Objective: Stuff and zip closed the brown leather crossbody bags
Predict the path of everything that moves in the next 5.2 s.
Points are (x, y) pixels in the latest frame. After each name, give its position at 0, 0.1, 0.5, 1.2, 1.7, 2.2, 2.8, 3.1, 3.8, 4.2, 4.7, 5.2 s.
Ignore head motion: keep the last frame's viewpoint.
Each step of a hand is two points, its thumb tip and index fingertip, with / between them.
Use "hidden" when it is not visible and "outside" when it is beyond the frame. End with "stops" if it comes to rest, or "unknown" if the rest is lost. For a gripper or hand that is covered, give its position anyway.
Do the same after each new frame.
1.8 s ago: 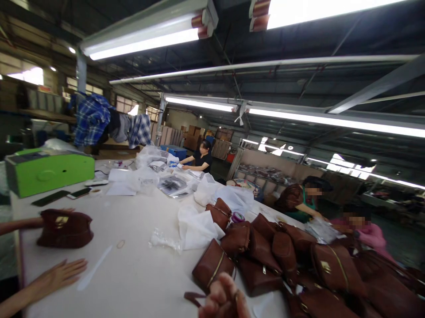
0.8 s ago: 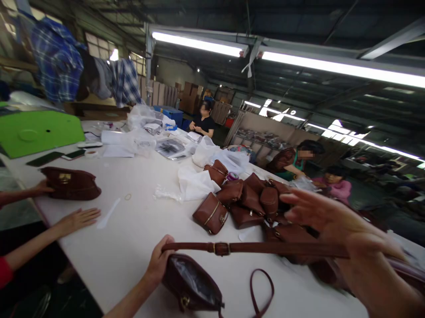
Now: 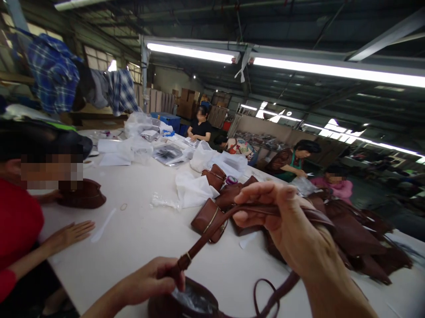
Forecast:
brown leather crossbody bag: (184, 302) (184, 301) (186, 301) (185, 298) (179, 294) (182, 290) (184, 285) (184, 283) (182, 283) (179, 276) (176, 282) (176, 275)
left hand: (180, 285)/(185, 287) (183, 265)/(184, 281) (182, 256)/(177, 278) (163, 248)/(164, 252) (158, 232)/(159, 231) (163, 230)/(165, 227) (173, 227)/(177, 220) (186, 232)/(189, 231) (183, 238)/(180, 241) (188, 225)/(185, 233) (188, 225)/(190, 226) (178, 213)/(176, 218)
right hand: (286, 184)/(246, 194) (274, 184)/(243, 194) (225, 284)/(220, 301) (229, 266)/(226, 278) (195, 283)/(196, 293) (197, 279)/(194, 282) (212, 262)/(206, 266) (193, 238)/(191, 241) (226, 240)/(222, 242) (190, 238)/(188, 246) (193, 245)/(185, 237) (191, 269)/(185, 255)

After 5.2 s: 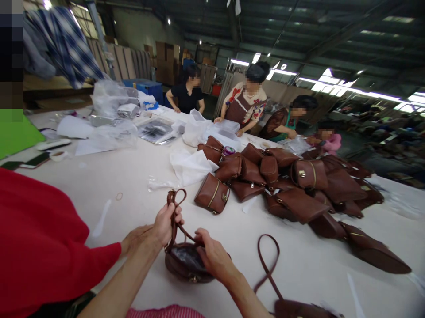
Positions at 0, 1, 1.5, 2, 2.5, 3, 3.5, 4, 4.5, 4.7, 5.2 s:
brown leather crossbody bag: (188, 263) (190, 268) (202, 265) (210, 232) (208, 246) (197, 275) (187, 285) (188, 287) (193, 292) (193, 295) (197, 289)
white paper strip: (249, 205) (249, 205) (249, 205) (248, 206) (249, 214) (214, 268) (204, 266) (203, 261) (205, 248) (203, 246) (200, 254)
right hand: (202, 251)/(194, 240) (191, 241)/(193, 243) (218, 237)/(212, 227) (253, 207)/(245, 205) (252, 217)/(248, 219) (204, 248)/(203, 254) (199, 251)/(200, 249) (205, 254)/(206, 256) (207, 251)/(203, 257) (206, 247)/(205, 249) (201, 249)/(206, 262)

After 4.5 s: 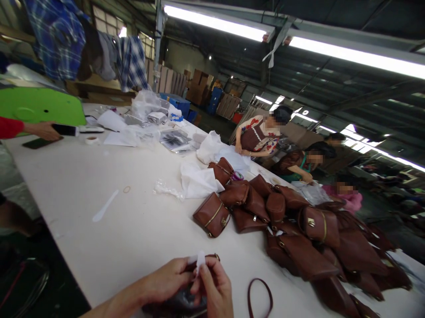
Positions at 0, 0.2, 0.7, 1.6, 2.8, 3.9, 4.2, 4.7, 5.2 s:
brown leather crossbody bag: (179, 303) (179, 305) (183, 303) (184, 298) (185, 295) (201, 301) (205, 297) (195, 284) (195, 296)
white paper strip: (200, 262) (199, 259) (194, 267) (199, 273) (201, 278) (214, 266) (216, 258) (197, 236) (204, 278)
left hand: (201, 279)/(199, 287) (203, 277)/(198, 286) (194, 257)/(194, 277) (191, 274)/(205, 258) (190, 280)/(194, 280) (199, 295)/(205, 288) (205, 275)/(208, 278) (192, 251)/(197, 238) (200, 281)/(205, 281)
right hand: (202, 266)/(195, 271) (202, 260)/(199, 263) (197, 262)/(197, 278) (200, 268)/(203, 283) (203, 269)/(200, 281) (217, 238)/(216, 252) (217, 236)/(216, 247) (225, 287)/(223, 294) (212, 313)/(204, 297)

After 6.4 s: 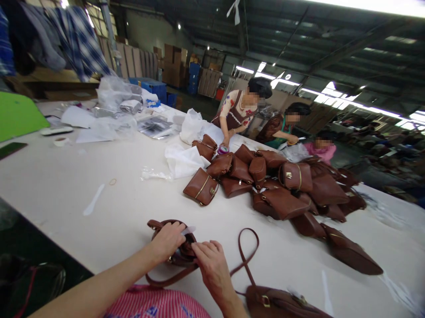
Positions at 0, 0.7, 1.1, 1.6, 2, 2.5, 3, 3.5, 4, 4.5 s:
brown leather crossbody bag: (181, 248) (174, 251) (166, 246) (164, 243) (171, 247) (179, 253) (183, 255) (186, 257) (185, 260) (189, 262)
left hand: (181, 241)/(181, 245) (183, 242)/(184, 248) (155, 231)/(163, 234) (145, 230)/(153, 221) (154, 233)/(161, 233) (167, 240)/(169, 240) (172, 235)/(169, 242) (179, 239)/(174, 242) (171, 242)/(169, 247) (177, 238)/(175, 239)
right hand: (198, 255)/(191, 246) (191, 246)/(186, 249) (180, 240)/(174, 237) (177, 239)/(170, 239) (177, 241)/(172, 237) (186, 242)/(179, 240) (191, 243)/(186, 247) (189, 245)/(183, 246) (186, 248)/(184, 247) (190, 248)/(186, 247)

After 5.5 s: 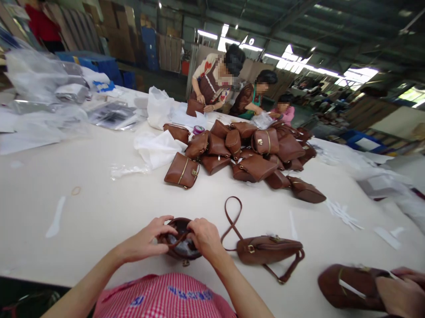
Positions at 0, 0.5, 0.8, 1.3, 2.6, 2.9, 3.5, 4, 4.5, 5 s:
brown leather crossbody bag: (182, 241) (188, 240) (183, 238) (187, 239) (185, 228) (187, 229) (179, 237) (192, 239) (195, 238) (194, 242)
white paper strip: (172, 239) (191, 238) hidden hidden hidden hidden hidden hidden hidden hidden
left hand: (163, 248)/(177, 237) (183, 249)/(184, 254) (202, 247)/(204, 254) (210, 245)/(210, 247) (211, 244)/(207, 241) (208, 236)/(210, 237) (200, 235)/(200, 233) (194, 225)/(190, 231) (182, 226)/(175, 229) (179, 228)/(174, 231)
right hand: (189, 233)/(187, 231) (213, 253)/(212, 237) (213, 244)/(211, 240) (221, 244)/(217, 243) (205, 248)/(204, 243) (202, 245)/(204, 235) (196, 241)/(194, 240) (202, 243)/(202, 232) (214, 255)/(209, 232) (199, 239)/(192, 230)

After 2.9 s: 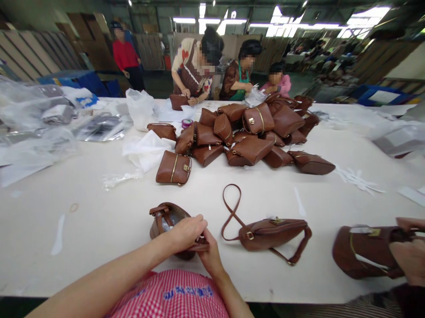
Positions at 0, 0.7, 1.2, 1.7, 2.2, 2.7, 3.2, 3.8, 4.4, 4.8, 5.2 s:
brown leather crossbody bag: (175, 229) (167, 238) (181, 238) (181, 237) (183, 241) (180, 242) (183, 247) (175, 246) (182, 247) (189, 239) (187, 238)
left hand: (197, 232)/(201, 233) (190, 233)/(190, 231) (179, 224)/(177, 230) (166, 227)/(159, 231) (164, 230)/(158, 234) (159, 237)/(164, 233) (169, 240)/(168, 240) (163, 248)/(163, 250) (182, 250)/(182, 232) (176, 249)/(182, 247) (168, 238)/(177, 233)
right hand: (192, 243)/(194, 232) (186, 239)/(184, 238) (193, 240)/(193, 228) (202, 252)/(197, 228) (191, 236)/(184, 228) (187, 235)/(177, 224) (175, 237)/(169, 238) (172, 237)/(170, 240) (178, 238)/(176, 244) (199, 234)/(198, 237) (198, 237)/(194, 239)

